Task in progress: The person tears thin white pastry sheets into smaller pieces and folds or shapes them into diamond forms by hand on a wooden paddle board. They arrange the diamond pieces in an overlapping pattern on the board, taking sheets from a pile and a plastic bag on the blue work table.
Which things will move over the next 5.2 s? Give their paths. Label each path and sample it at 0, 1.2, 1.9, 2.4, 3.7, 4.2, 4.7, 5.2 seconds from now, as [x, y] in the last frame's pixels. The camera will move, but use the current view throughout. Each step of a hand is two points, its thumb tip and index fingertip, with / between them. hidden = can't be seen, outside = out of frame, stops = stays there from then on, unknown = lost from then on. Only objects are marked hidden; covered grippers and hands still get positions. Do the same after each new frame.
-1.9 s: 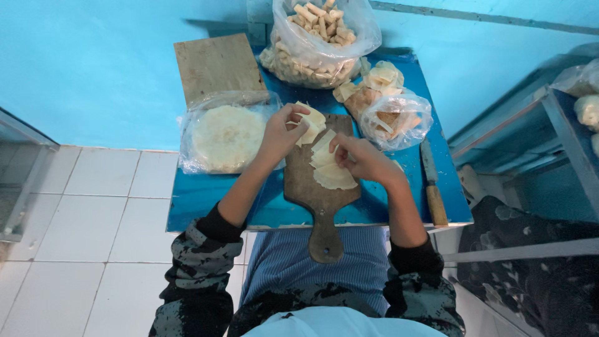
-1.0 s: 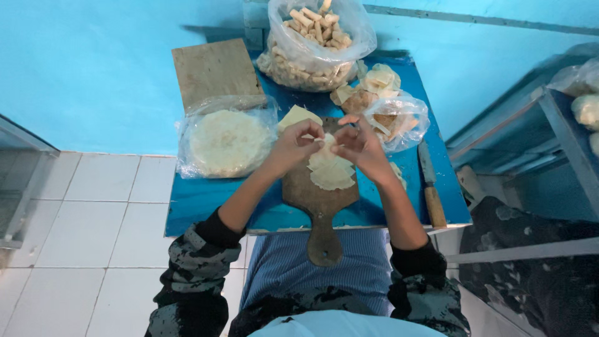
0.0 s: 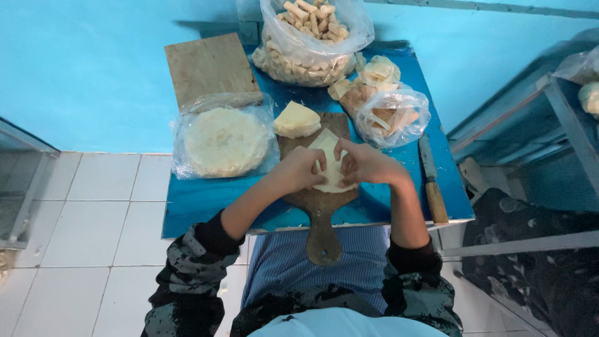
thin wedge-shaped pastry sheet: [297, 118] [281, 88] [331, 181] [330, 193] stops
left hand: [322, 181]/[319, 171] [270, 86]/[273, 90] [312, 190]/[317, 186] [311, 206]/[320, 199] [293, 116]/[289, 117] [290, 113]/[286, 110] [306, 120]/[302, 115] [301, 116]/[299, 116]
right hand: [341, 186]/[340, 159] [314, 147]/[309, 121] [347, 181]/[345, 168] [357, 210]/[346, 196] [325, 138]/[313, 123] [323, 139]/[308, 118] [331, 130]/[325, 112] [329, 132]/[321, 113]

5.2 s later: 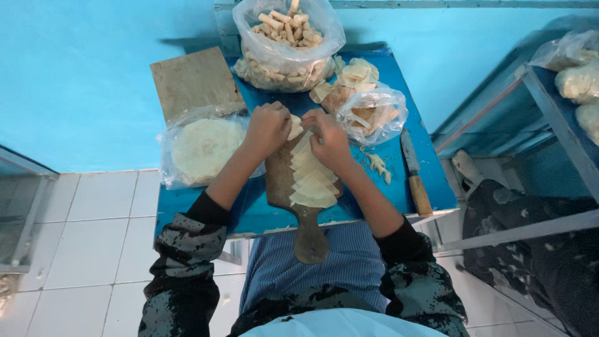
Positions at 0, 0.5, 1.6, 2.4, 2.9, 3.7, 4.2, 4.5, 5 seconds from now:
thin pastry sheet for a small roll: [294, 124] [243, 89] [319, 201] stops
left hand: [290, 122]/[287, 122] [230, 75]/[231, 73] [304, 213]/[309, 204] [299, 202]/[304, 193] [313, 210]/[312, 200] stops
right hand: [317, 136]/[307, 118] [309, 141]/[296, 122] [341, 207]/[338, 196] [388, 181]/[381, 172] [343, 198]/[324, 184] [350, 186]/[330, 170] [350, 183]/[330, 169] [354, 176]/[336, 159] [349, 179]/[330, 161]

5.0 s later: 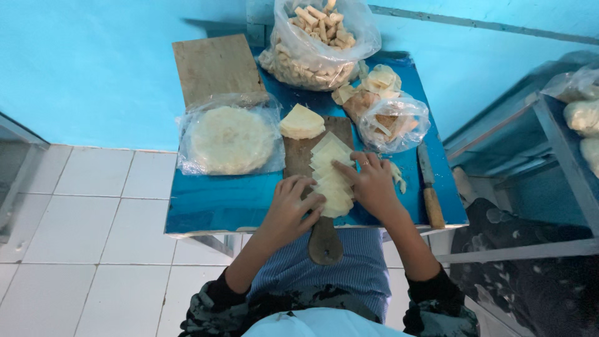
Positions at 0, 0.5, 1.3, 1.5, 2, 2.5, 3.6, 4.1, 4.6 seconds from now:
small white plastic spoon: [380, 126] [380, 126] [380, 126] [380, 126] [380, 126] [380, 126] [394, 116] [390, 124] [392, 124]
left hand: [320, 211]/[321, 199] [320, 210]/[320, 199] [321, 210]/[322, 199] [320, 211]/[322, 198] [321, 210]/[321, 199] [321, 209]/[322, 198] [317, 200]/[312, 187] [316, 206]/[303, 190] [308, 196]/[304, 190]
right hand: [355, 183]/[338, 163] [354, 167]/[336, 148] [358, 158]/[340, 142] [353, 162]/[334, 144] [349, 149]/[334, 137] [352, 151]/[335, 134] [396, 116]/[411, 107] [396, 121]/[416, 111] [402, 117]/[419, 111]

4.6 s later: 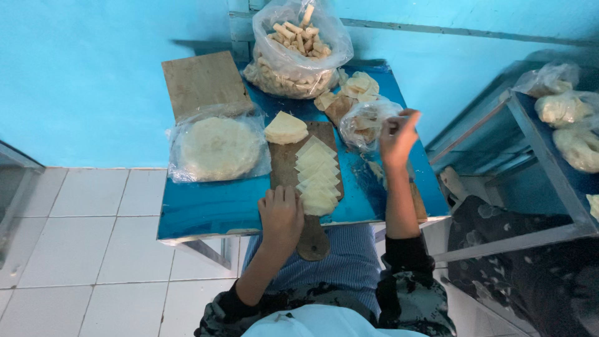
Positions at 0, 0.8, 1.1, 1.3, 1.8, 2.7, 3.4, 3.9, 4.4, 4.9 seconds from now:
small white plastic spoon: [376, 127] [374, 155] [332, 202] [327, 204] [324, 210] [368, 124] stops
left hand: [300, 202]/[295, 195] [298, 204]/[299, 194] [298, 206]/[295, 196] [299, 204]/[296, 196] [301, 205]/[297, 196] [309, 215]/[310, 204] [311, 215]/[312, 208] [311, 215]/[311, 207] [311, 218]/[312, 210] [312, 224]/[312, 216]
right hand: [386, 121]/[402, 114] [396, 157]/[418, 151] [358, 200]/[376, 192] [354, 212]/[373, 205] [350, 227]/[360, 229] [335, 215]/[352, 200] [319, 217]/[331, 210] [325, 222]/[335, 207] [329, 227]/[329, 213] [326, 226]/[331, 215]

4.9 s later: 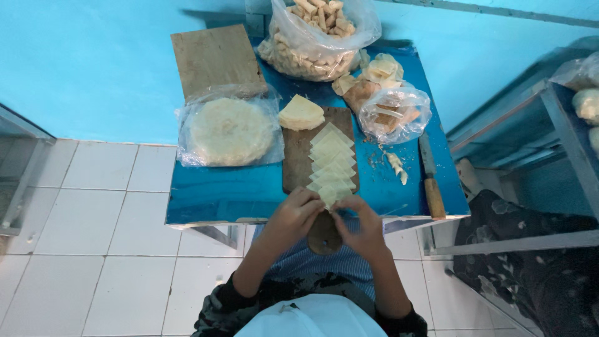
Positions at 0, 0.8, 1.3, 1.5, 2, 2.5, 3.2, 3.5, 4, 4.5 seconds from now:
thin pastry sheet for a small roll: [328, 202] [326, 203] [327, 203] [327, 203] [324, 202] [324, 205] [320, 192] [327, 193] [335, 207] hidden
left hand: [321, 213]/[322, 205] [318, 209]/[318, 205] [318, 217]/[322, 209] [320, 212]/[321, 207] [318, 205]/[317, 201] [318, 216]/[318, 208] [312, 195]/[314, 182] [322, 205]/[326, 183] [327, 212]/[330, 199] [315, 204]/[311, 179]
right hand: [335, 215]/[341, 204] [329, 216]/[334, 204] [332, 215]/[335, 205] [332, 214]/[336, 191] [330, 212]/[329, 203] [331, 216]/[332, 204] [329, 202]/[330, 185] [337, 199]/[352, 171] [343, 213]/[368, 195] [387, 58]/[410, 28]

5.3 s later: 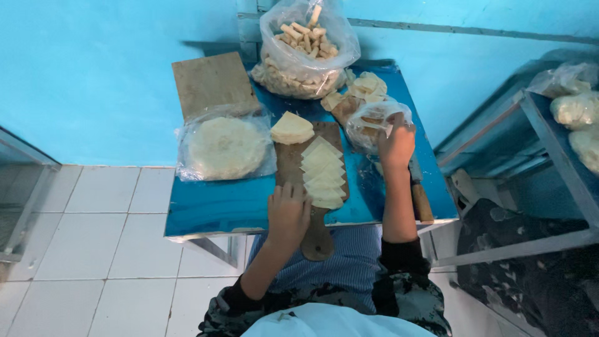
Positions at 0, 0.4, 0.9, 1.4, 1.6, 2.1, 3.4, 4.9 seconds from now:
small white plastic spoon: [376, 125] [370, 125] [372, 126] [381, 128] [389, 132] [380, 128] [332, 196] [372, 131]
left hand: [310, 200]/[303, 193] [307, 199]/[302, 196] [310, 198]/[304, 196] [309, 198]/[304, 196] [310, 197]/[305, 194] [309, 197]/[306, 193] [310, 196]/[304, 183] [321, 207]/[320, 203]
right hand: [382, 132]/[391, 120] [377, 130]/[380, 117] [373, 125]/[382, 112] [404, 129]/[415, 120] [412, 133]/[427, 125] [390, 128]/[401, 118] [358, 206]/[372, 202] [336, 209]/[352, 195]

